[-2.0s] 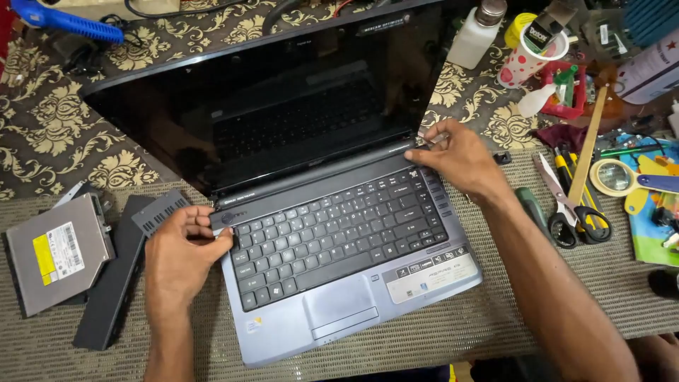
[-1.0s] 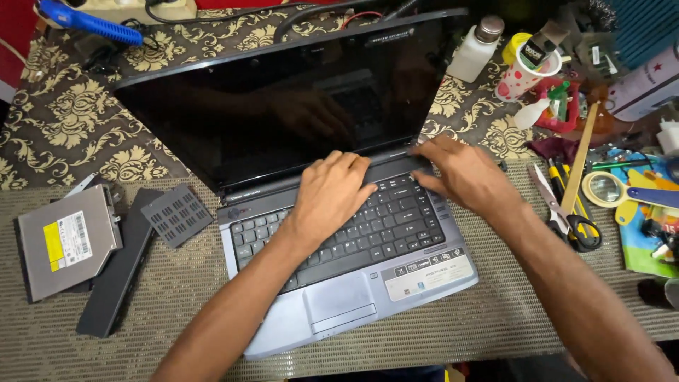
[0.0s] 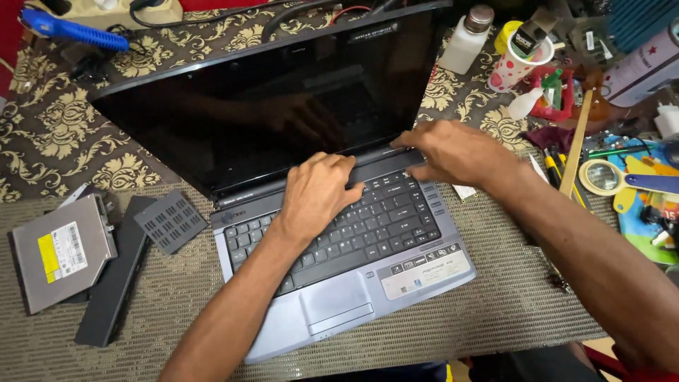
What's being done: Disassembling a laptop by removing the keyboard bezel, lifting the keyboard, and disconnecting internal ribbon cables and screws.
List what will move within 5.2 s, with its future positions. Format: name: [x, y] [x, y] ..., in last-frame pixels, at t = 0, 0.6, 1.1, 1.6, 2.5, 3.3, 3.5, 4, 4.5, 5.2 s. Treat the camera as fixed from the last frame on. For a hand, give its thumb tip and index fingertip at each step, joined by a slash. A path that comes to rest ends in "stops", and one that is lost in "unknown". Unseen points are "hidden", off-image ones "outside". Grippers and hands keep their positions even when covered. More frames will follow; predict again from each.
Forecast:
left hand: [361, 187]/[351, 163] [360, 182]/[350, 161] [361, 185]/[351, 161] [359, 183]/[350, 160] [361, 186]/[351, 160] [371, 182]/[367, 155] [367, 181]/[373, 155] [286, 199]/[286, 179] [211, 224]/[205, 214] [195, 226]/[201, 210]
right hand: [412, 176]/[400, 151] [410, 174]/[383, 132] [409, 165]/[391, 136] [430, 158]/[419, 150] [409, 167]/[413, 154] [405, 171]/[403, 148] [408, 164]/[403, 143] [408, 169]/[408, 146] [408, 168]/[412, 146] [422, 160]/[420, 149]

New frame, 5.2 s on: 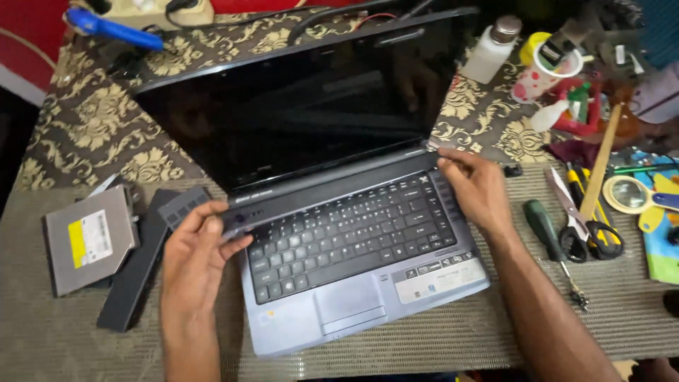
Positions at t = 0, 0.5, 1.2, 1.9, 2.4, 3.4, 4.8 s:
long dark gray keyboard bezel strip: [331, 186] [327, 175] [276, 244] [143, 215] [137, 264] stops
left hand: [218, 220]/[224, 205] [207, 202]/[212, 189] [132, 247]/[133, 230] [125, 138]/[124, 130] [222, 211]/[207, 166] [228, 214]/[206, 169] [231, 208]/[217, 173]
right hand: [441, 164]/[439, 153] [434, 160]/[437, 151] [431, 247]/[428, 238] [431, 164]/[433, 140] [415, 157]/[429, 124] [424, 159]/[434, 127] [424, 149]/[427, 126]

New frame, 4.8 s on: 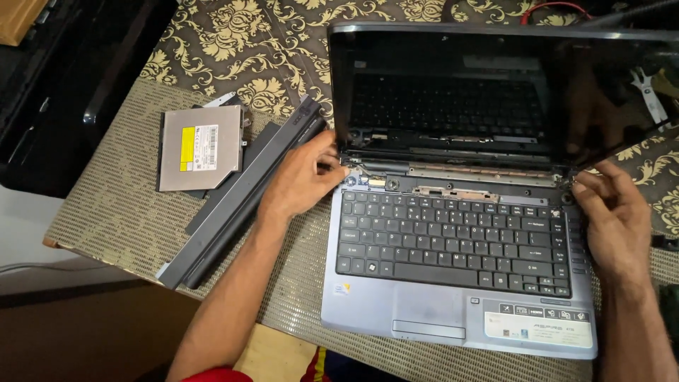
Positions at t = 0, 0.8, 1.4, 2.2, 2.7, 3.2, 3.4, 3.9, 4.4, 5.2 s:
black laptop keyboard: [451, 242] [451, 242] [451, 242] [451, 242] [453, 240] [452, 238] [455, 237] [454, 241] [461, 283] [455, 209]
left hand: [345, 173]/[341, 131] [355, 176]/[349, 133] [348, 167]/[345, 131] [448, 212]/[434, 196] [456, 217]/[436, 200] [460, 218]/[438, 200] [465, 220]/[440, 202] [372, 230]/[374, 194] [355, 285]/[360, 267] [370, 217]/[353, 167]
right hand: [580, 187]/[594, 162] [579, 187]/[595, 162] [593, 184]/[605, 160] [534, 206]/[531, 196] [525, 215]/[524, 201] [508, 209]/[525, 206] [521, 208]/[528, 210] [575, 242]/[559, 213] [625, 313]/[628, 297] [565, 209]/[586, 176]

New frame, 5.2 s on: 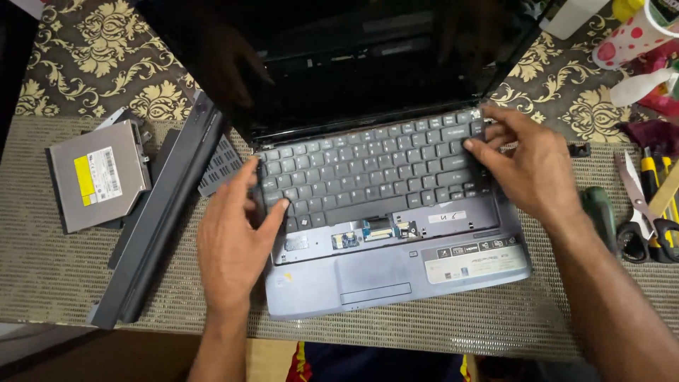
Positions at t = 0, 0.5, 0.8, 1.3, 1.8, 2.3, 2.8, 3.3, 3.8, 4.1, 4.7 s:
thin metal tweezers: [511, 121] [511, 121] [511, 121] [543, 112] [587, 172] [448, 208] [438, 211] [437, 212] [449, 212] [459, 220] [436, 213]
left hand: [285, 204]/[252, 158] [345, 226]/[344, 189] [348, 228]/[347, 187] [343, 226]/[343, 191] stops
right hand: [474, 146]/[486, 108] [594, 117]/[593, 97] [520, 120]/[522, 106] [547, 124]/[556, 111] [554, 182]/[549, 171] [408, 226]/[413, 219] [403, 230]/[410, 227] [403, 230]/[411, 223] [407, 231]/[407, 226] [407, 236]/[404, 222] [403, 227]/[408, 222]

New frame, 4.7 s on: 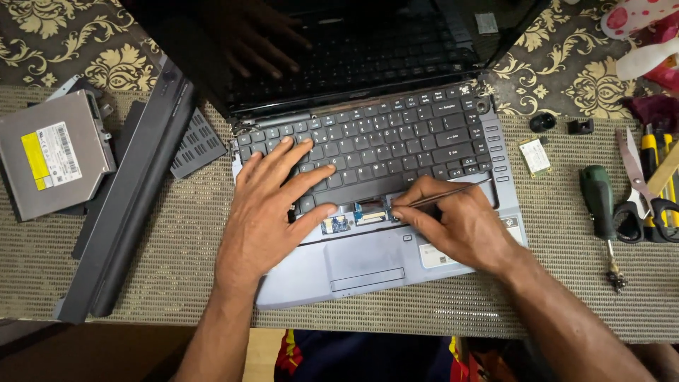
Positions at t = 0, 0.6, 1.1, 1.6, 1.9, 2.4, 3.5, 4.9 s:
thin metal tweezers: [433, 198] [423, 200] [421, 200] [422, 202] [418, 197] [413, 200] [439, 192] [478, 181]
left hand: [333, 209]/[331, 170] [333, 210]/[330, 168] [333, 210]/[331, 169] [335, 211]/[332, 169] [331, 208]/[330, 168] [331, 210]/[328, 170] [343, 217]/[331, 172] [375, 210]/[360, 145]
right hand: [398, 213]/[403, 207] [393, 212]/[398, 205] [393, 212]/[400, 205] [393, 212]/[404, 206] [390, 210]/[399, 204] [367, 222]/[371, 212] [410, 204]/[418, 214] [425, 199]/[423, 199]

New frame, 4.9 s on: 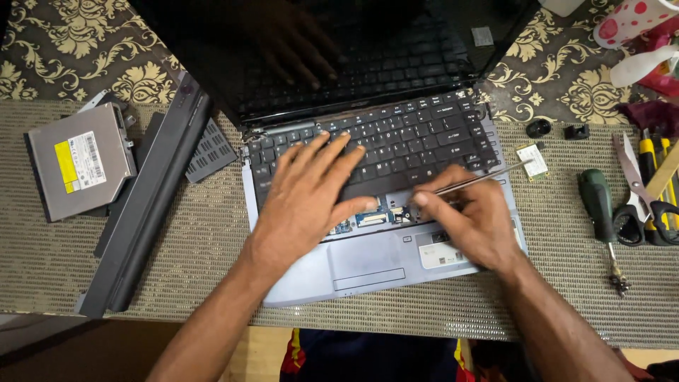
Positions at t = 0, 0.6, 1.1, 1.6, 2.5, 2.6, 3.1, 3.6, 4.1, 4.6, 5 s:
black laptop keyboard: [371, 153] [366, 169] [256, 245] [92, 156] [103, 166] stops
thin metal tweezers: [472, 180] [554, 165] [586, 146] [592, 188] [426, 204] [406, 207] [372, 215] [367, 217] [369, 217] [372, 212] [383, 209]
left hand: [374, 208]/[360, 147] [350, 228]/[340, 133] [201, 343]/[172, 245] [102, 228]/[28, 185] [262, 243]/[238, 204] stops
right hand: [421, 198]/[420, 199] [545, 156]/[547, 158] [599, 168]/[596, 157] [612, 148]/[592, 174] [378, 216]/[367, 205] [359, 218]/[350, 215] [333, 227]/[326, 223] [329, 227]/[324, 224] [331, 227]/[327, 225] [333, 223]/[325, 223] [345, 224]/[337, 223]

